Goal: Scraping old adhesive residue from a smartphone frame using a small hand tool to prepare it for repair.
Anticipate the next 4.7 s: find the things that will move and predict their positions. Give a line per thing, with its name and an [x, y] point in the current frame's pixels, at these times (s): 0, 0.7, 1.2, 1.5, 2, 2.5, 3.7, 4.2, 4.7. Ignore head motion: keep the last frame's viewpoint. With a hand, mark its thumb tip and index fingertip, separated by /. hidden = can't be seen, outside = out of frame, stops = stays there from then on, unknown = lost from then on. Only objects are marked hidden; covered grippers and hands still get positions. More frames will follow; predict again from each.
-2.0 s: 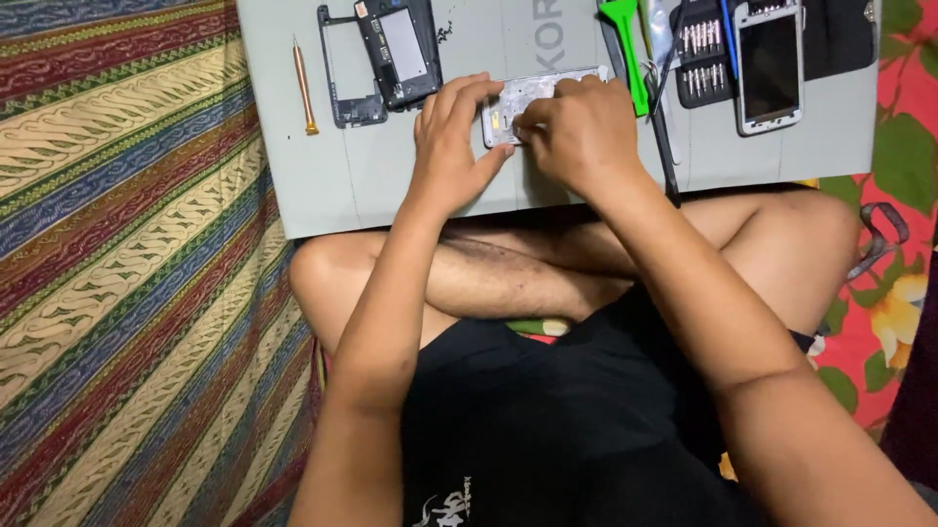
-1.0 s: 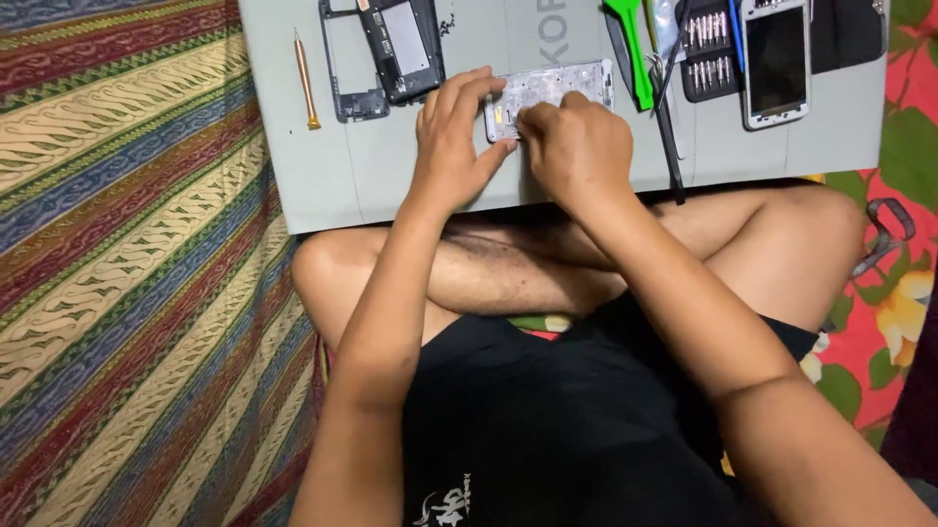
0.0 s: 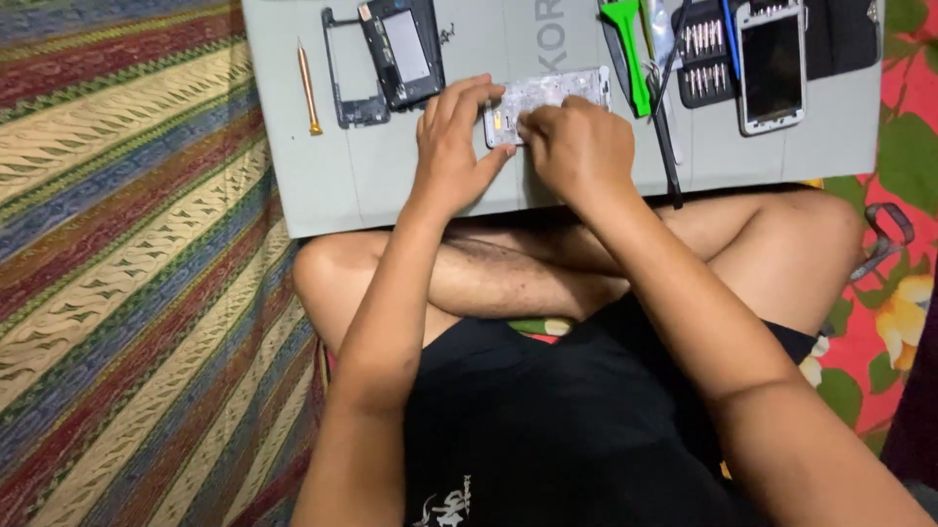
small flat metal scraper: [520, 129] [518, 119] [536, 146] [530, 144] [525, 142] [513, 130] hidden hidden [532, 151]
left hand: [510, 151]/[499, 92] [509, 150]/[498, 91] [531, 167]/[497, 95] [523, 164]/[496, 95] [518, 162]/[495, 95] [511, 156]/[495, 96] [505, 150]/[490, 91] [504, 150]/[492, 90] [529, 166]/[491, 90]
right hand: [533, 128]/[532, 118] [528, 113]/[528, 106] [548, 157]/[542, 138] [542, 152]/[533, 131] [536, 153]/[528, 132] [521, 129]/[517, 116] [512, 125]/[507, 115] [515, 126]/[507, 113] [543, 152]/[537, 140]

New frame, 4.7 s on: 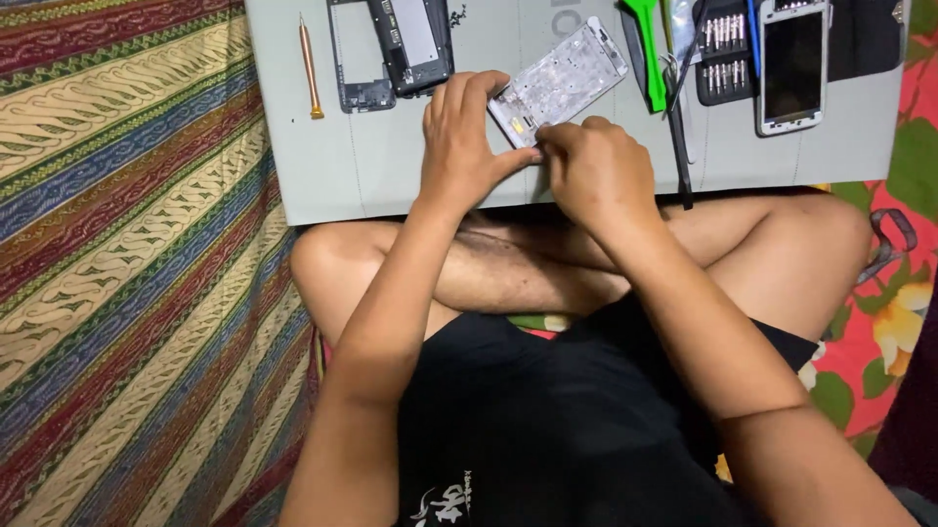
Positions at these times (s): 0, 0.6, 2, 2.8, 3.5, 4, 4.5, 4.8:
silver smartphone frame: [557, 83] [554, 81] [558, 83] [560, 83] [563, 81] [556, 81] [536, 12] [531, 37]
small flat metal scraper: [541, 143] [529, 128] [612, 106] [624, 106] [616, 109] stops
left hand: [536, 159]/[502, 79] [522, 154]/[502, 80] [540, 153]/[535, 120] [541, 150]/[531, 114] [539, 142]/[526, 110] [533, 137]/[495, 66] [587, 43]/outside [563, 71]/outside
right hand: [553, 145]/[546, 133] [537, 139]/[534, 126] [604, 131]/[612, 84] [625, 118]/[627, 77] [621, 118]/[618, 95] stops

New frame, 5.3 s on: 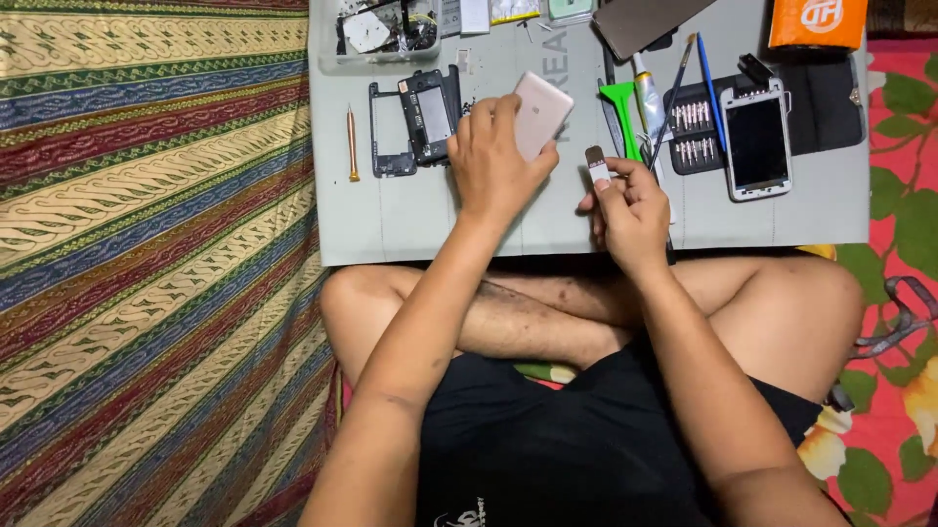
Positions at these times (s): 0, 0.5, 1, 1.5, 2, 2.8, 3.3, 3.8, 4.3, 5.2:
silver smartphone frame: [535, 117] [535, 115] [513, 145] [518, 163] [537, 181] [536, 180] [532, 181] [531, 166] [530, 186] [521, 183]
small flat metal scraper: [599, 174] [602, 170] [601, 169] [605, 165] [564, 160] [555, 169] [601, 167] [524, 177] [557, 151] [603, 172]
left hand: [550, 149]/[517, 103] [543, 143]/[517, 104] [470, 123]/[524, 97] [465, 128]/[532, 115] [496, 151]/[550, 142] [503, 150]/[556, 139] [481, 147]/[549, 136] [487, 153]/[546, 143] [491, 158]/[555, 152] [482, 155]/[526, 144]
right hand: [606, 181]/[601, 164] [607, 179]/[605, 160] [605, 179]/[605, 159] [612, 175]/[608, 161] [565, 162]/[568, 155] [547, 166]/[549, 166] [612, 153]/[616, 147] [541, 167]/[546, 162] [564, 156]/[568, 155] [611, 171]/[611, 156]

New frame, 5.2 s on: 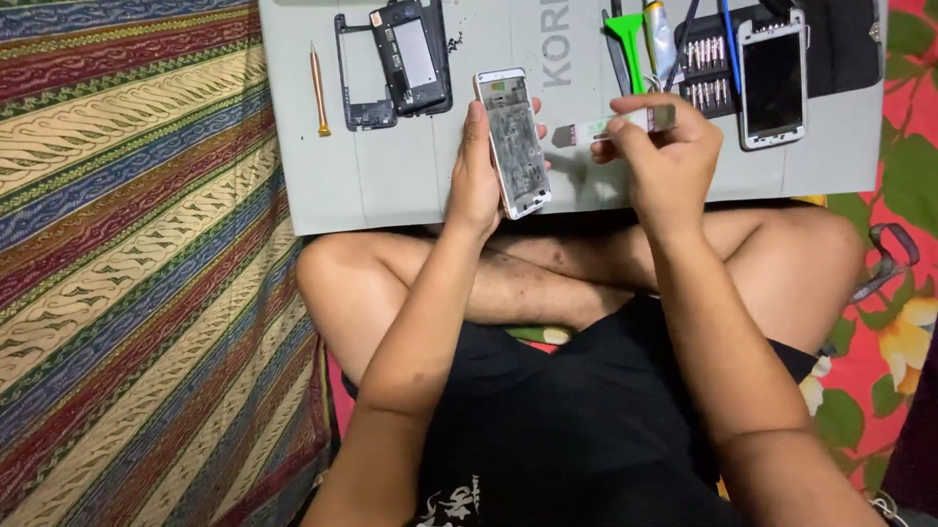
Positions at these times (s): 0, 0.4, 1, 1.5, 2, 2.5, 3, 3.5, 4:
silver smartphone frame: [513, 143] [515, 146] [520, 148] [535, 160] [536, 162] [518, 131] [530, 130] [523, 135] [383, 125]
small flat metal scraper: [608, 129] [576, 150] [550, 177] [561, 146] [562, 132] [561, 131] [585, 80] [577, 84] [584, 119]
left hand: [469, 110]/[518, 96] [480, 114]/[512, 96] [492, 123]/[510, 87] [507, 130]/[525, 99] [504, 124]/[521, 100] [464, 97]/[517, 88] [473, 104]/[540, 83] [471, 111]/[524, 87] [302, 123]/[366, 59]
right hand: [618, 127]/[618, 110] [591, 163]/[598, 156] [565, 200]/[560, 166] [576, 175]/[576, 140] [577, 151]/[577, 124] [579, 162]/[583, 137] [590, 121]/[589, 108] [576, 122]/[578, 113] [604, 139]/[601, 128]

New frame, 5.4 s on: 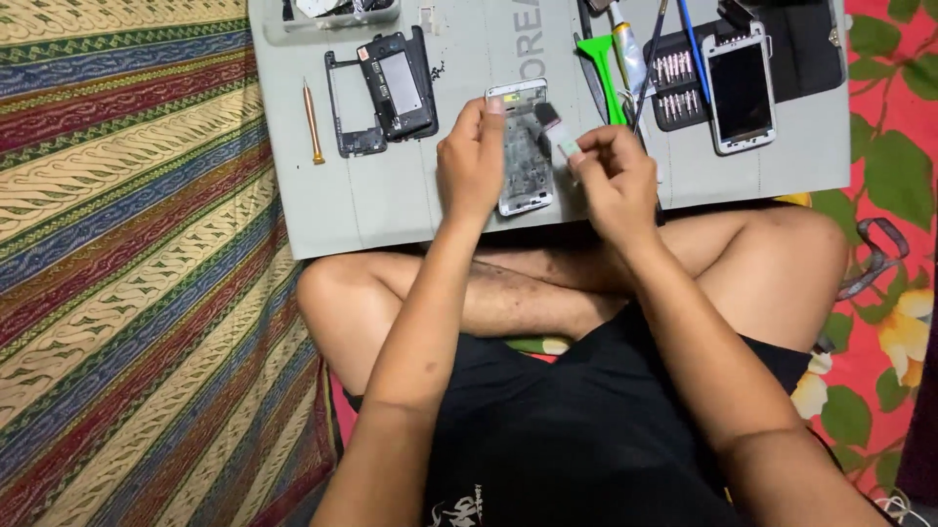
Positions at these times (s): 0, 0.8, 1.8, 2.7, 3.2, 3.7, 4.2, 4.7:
small flat metal scraper: [561, 139] [553, 131] [548, 152] [550, 153] [549, 164] [549, 152] [541, 148] [543, 136]
left hand: [489, 112]/[495, 102] [540, 214]/[494, 107] [531, 172]/[525, 136] [537, 171]/[518, 119] [531, 173]/[528, 125] [536, 172]/[521, 129] [531, 173]/[524, 136] [532, 174]/[524, 137]
right hand: [586, 155]/[584, 145] [575, 146]/[569, 131] [569, 154]/[565, 151] [560, 151]/[559, 149] [545, 165]/[538, 152] [556, 149]/[533, 125] [552, 144]/[529, 115] [548, 122]/[525, 107]

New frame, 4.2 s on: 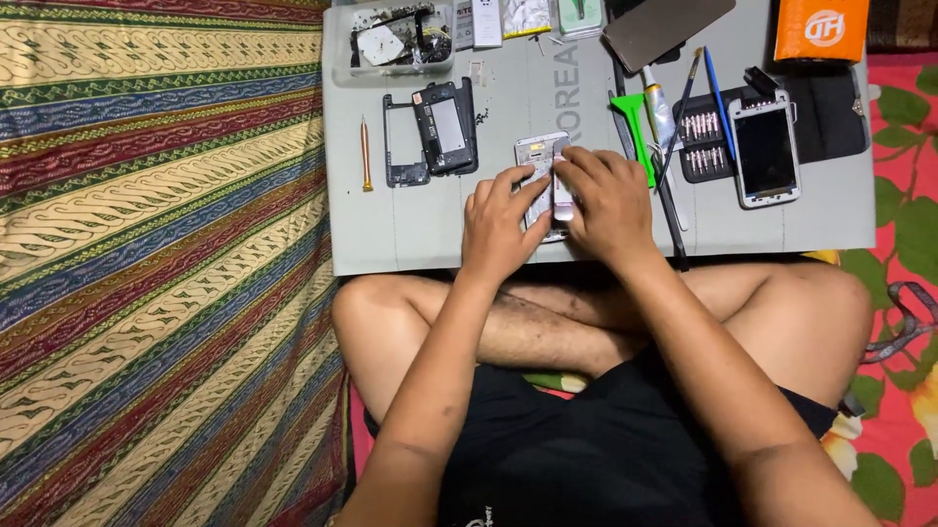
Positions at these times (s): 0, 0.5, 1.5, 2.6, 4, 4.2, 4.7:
small flat metal scraper: [563, 192] [565, 181] [579, 180] stops
right hand: [573, 189]/[553, 162] [570, 169]/[549, 155] [563, 169]/[559, 158] [565, 171]/[562, 161] [571, 176]/[567, 165] stops

